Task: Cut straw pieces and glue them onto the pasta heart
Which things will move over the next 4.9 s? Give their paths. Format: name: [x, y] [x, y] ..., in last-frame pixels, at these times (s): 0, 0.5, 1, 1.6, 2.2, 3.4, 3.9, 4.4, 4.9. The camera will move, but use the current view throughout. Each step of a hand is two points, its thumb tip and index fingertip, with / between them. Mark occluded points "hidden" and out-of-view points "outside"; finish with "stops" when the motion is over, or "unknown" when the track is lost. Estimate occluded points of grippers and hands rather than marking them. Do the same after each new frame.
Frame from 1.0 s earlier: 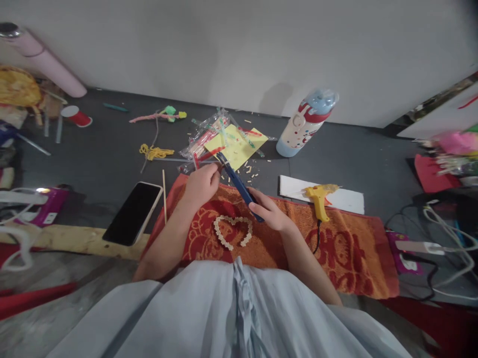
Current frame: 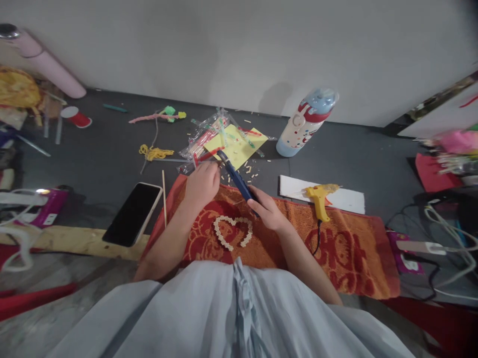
blue cutting pliers: [237, 180] [239, 175] [238, 174] [239, 174] [237, 180] [238, 185] [239, 185] [238, 186] [238, 190]
thin pale straw stick: [220, 163] [208, 165] [206, 164] [207, 164] [220, 164] [213, 167] [212, 168] hidden hidden
left hand: [218, 170]/[219, 172] [252, 195]/[247, 182] [254, 193]/[245, 182] [251, 189]/[245, 182] [216, 169]/[219, 168] [221, 171]/[221, 168] [219, 169]/[221, 174] [224, 174]/[226, 167] [223, 176]/[225, 168]
right hand: [248, 199]/[243, 187] [249, 199]/[241, 184] [247, 199]/[237, 185] [249, 196]/[239, 184] [246, 201]/[242, 186] [247, 208]/[245, 187] [249, 209]/[245, 186] [248, 210]/[244, 188] [249, 214]/[243, 190]

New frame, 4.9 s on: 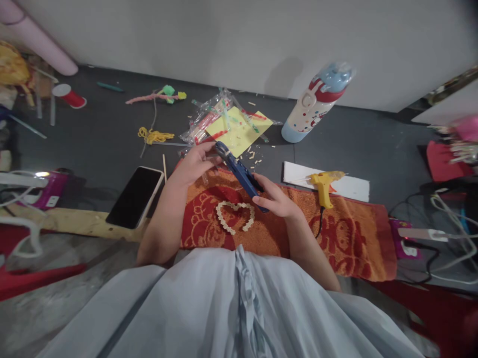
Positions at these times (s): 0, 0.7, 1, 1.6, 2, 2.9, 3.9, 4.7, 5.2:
left hand: [226, 158]/[228, 151] [227, 154]/[227, 159] [231, 156]/[229, 162] [234, 156]/[228, 161] [233, 156]/[231, 158] [232, 163]/[230, 156] [233, 154]/[228, 164] stops
right hand: [252, 198]/[246, 175] [254, 197]/[251, 171] [257, 200]/[254, 171] [257, 199]/[254, 171] [258, 198]/[253, 173] [262, 202]/[249, 179] [253, 200]/[254, 170] [259, 202]/[250, 176] [257, 204]/[249, 176]

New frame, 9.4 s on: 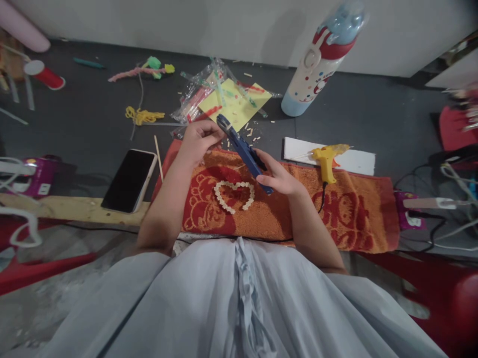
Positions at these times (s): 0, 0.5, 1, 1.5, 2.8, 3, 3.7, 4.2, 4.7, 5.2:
left hand: [229, 132]/[222, 140] [227, 131]/[223, 137] [228, 137]/[226, 135] [226, 140]/[223, 138] [229, 134]/[224, 139] [229, 137]/[227, 135] [226, 142]/[224, 137] [227, 137]/[225, 140] [228, 130]/[225, 139] [230, 130]/[223, 142]

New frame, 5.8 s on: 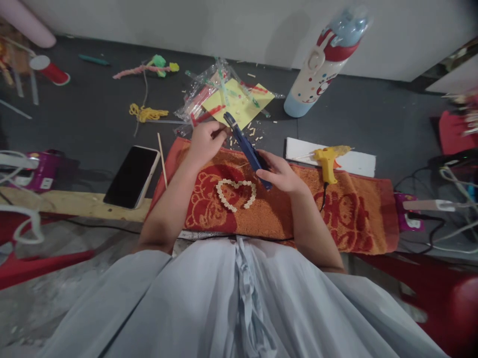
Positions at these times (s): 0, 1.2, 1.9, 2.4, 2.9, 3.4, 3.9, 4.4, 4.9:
left hand: [230, 129]/[228, 137] [226, 130]/[225, 140] [227, 134]/[226, 137] [227, 136]/[222, 137] [233, 128]/[229, 138] [235, 135]/[231, 138] [229, 140]/[230, 128] [230, 136]/[227, 130] [230, 130]/[227, 137]
right hand: [254, 172]/[250, 153] [255, 168]/[248, 156] [258, 170]/[247, 158] [260, 172]/[246, 160] [255, 176]/[251, 149] [256, 181]/[253, 148] [258, 182]/[246, 151] [264, 180]/[247, 154] [254, 173]/[254, 147]

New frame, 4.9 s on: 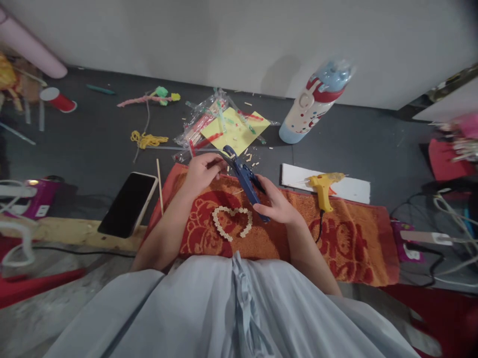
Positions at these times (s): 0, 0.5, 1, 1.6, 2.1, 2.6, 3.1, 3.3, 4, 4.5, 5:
blue cutting pliers: [246, 182] [245, 179] [243, 178] [242, 178] [243, 177] [243, 178] [242, 177] [244, 170] [242, 169] stops
left hand: [227, 163]/[225, 170] [225, 163]/[226, 167] [223, 161]/[224, 169] [219, 164]/[224, 166] [219, 163]/[226, 162] [221, 162]/[223, 170] [223, 160]/[223, 167] [228, 161]/[224, 159] [252, 179]/[247, 178] stops
right hand: [250, 206]/[251, 176] [253, 202]/[248, 177] [252, 200]/[248, 177] [253, 201]/[248, 176] [254, 199]/[248, 178] [254, 199]/[247, 178] [253, 196]/[246, 180] [253, 192]/[248, 175] [250, 192]/[243, 175] stops

